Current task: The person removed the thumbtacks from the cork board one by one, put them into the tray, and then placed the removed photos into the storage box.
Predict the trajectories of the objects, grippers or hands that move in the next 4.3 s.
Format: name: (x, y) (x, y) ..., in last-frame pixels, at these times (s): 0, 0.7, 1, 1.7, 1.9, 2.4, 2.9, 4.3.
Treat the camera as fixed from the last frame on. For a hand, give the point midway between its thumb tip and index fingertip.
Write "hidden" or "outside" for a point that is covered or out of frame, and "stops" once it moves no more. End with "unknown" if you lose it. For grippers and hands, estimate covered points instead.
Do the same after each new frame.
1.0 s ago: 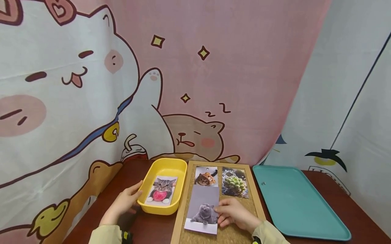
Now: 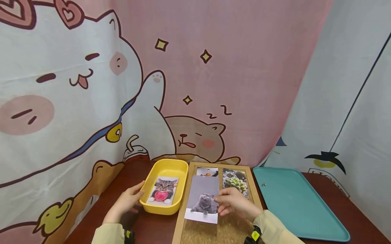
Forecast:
gray cat photo: (203, 199) (200, 194) (196, 189) (191, 185) (189, 183) (182, 179) (174, 176) (166, 188)
right hand: (220, 202) (217, 198) (214, 193) (207, 188) (206, 186) (199, 182) (188, 178) (176, 188)

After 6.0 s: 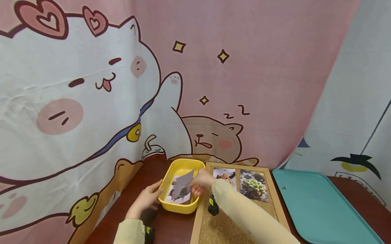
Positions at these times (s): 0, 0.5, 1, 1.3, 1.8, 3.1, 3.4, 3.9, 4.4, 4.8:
left hand: (166, 186) (166, 186) (166, 186) (166, 186) (167, 186) (241, 181) (255, 191) (260, 197) (257, 202) (257, 203)
right hand: (195, 187) (201, 185) (230, 182) (251, 182) (260, 187) (263, 186) (263, 186) (262, 186) (262, 185) (263, 177)

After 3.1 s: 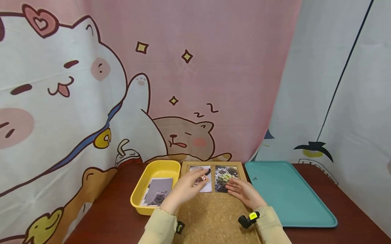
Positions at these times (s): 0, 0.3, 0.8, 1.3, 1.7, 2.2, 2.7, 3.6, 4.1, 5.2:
left hand: (212, 177) (227, 186) (232, 190) (230, 196) stops
right hand: (236, 179) (236, 180) (234, 180) (234, 179) (235, 171) (233, 166) (232, 167) (230, 170) stops

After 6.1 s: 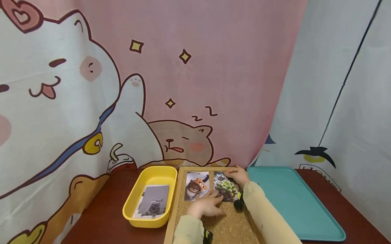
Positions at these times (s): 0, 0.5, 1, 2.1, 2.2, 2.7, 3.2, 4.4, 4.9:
small thumbtack: (225, 174) (232, 170) (249, 172) (257, 183) (257, 183) (257, 184) hidden hidden hidden
right hand: (231, 174) (236, 170) (254, 172) (262, 183) (262, 182) (253, 171) (244, 174) (239, 177) (237, 182)

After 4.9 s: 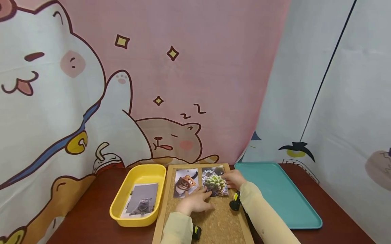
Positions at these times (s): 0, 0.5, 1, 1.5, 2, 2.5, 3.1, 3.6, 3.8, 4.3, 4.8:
left hand: (218, 200) (219, 200) (220, 200) (214, 195) (172, 186) (130, 185) (125, 189) stops

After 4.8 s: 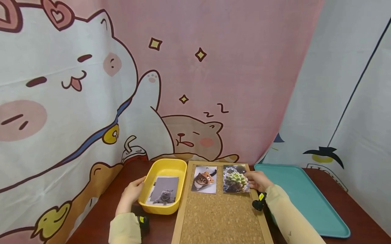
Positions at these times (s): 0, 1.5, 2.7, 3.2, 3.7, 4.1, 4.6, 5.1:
succulent plant photo: (236, 179) (224, 174) (207, 176) (201, 175) (191, 174) (184, 175) (178, 178) (172, 181)
right hand: (249, 175) (237, 169) (223, 171) (217, 169) (205, 167) (198, 169) (191, 170) (182, 172)

